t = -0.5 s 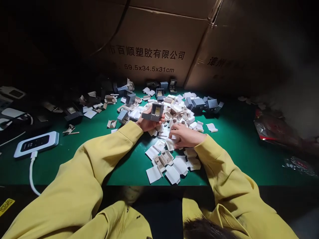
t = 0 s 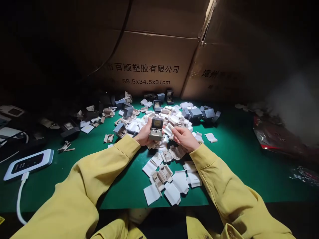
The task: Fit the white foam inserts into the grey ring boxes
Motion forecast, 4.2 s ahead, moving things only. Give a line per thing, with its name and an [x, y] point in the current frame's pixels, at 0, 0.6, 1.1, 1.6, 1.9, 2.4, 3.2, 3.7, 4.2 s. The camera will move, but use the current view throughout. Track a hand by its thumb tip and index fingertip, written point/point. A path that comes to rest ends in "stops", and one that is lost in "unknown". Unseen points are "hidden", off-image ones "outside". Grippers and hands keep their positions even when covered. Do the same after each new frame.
grey ring box: [156, 129] [162, 132] [164, 135] [164, 135] [165, 136] [163, 134] [159, 133] [155, 129] [153, 128]
white foam insert: [171, 128] [168, 130] [167, 136] [165, 137] [166, 138] hidden hidden hidden hidden
white foam insert: [157, 159] [157, 159] [157, 159] [157, 159] [157, 159] [157, 159] [157, 159] [157, 160] [167, 130]
left hand: [150, 117]/[165, 126] [163, 126]/[164, 123] [165, 134]/[166, 124] [165, 133]/[167, 126] [166, 134]/[167, 127] [165, 132]/[165, 126] [161, 131]/[161, 124] [157, 127]/[158, 122] [158, 127]/[156, 123]
right hand: [171, 129]/[172, 137] [169, 132]/[169, 133] [166, 137]/[170, 137] [166, 139]/[168, 137] [167, 139]/[170, 138] [168, 138]/[167, 138] [165, 145]/[159, 141] [159, 160]/[157, 154] [170, 131]/[173, 132]

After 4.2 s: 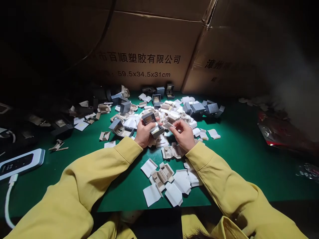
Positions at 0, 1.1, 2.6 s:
grey ring box: [153, 124] hidden [166, 135]

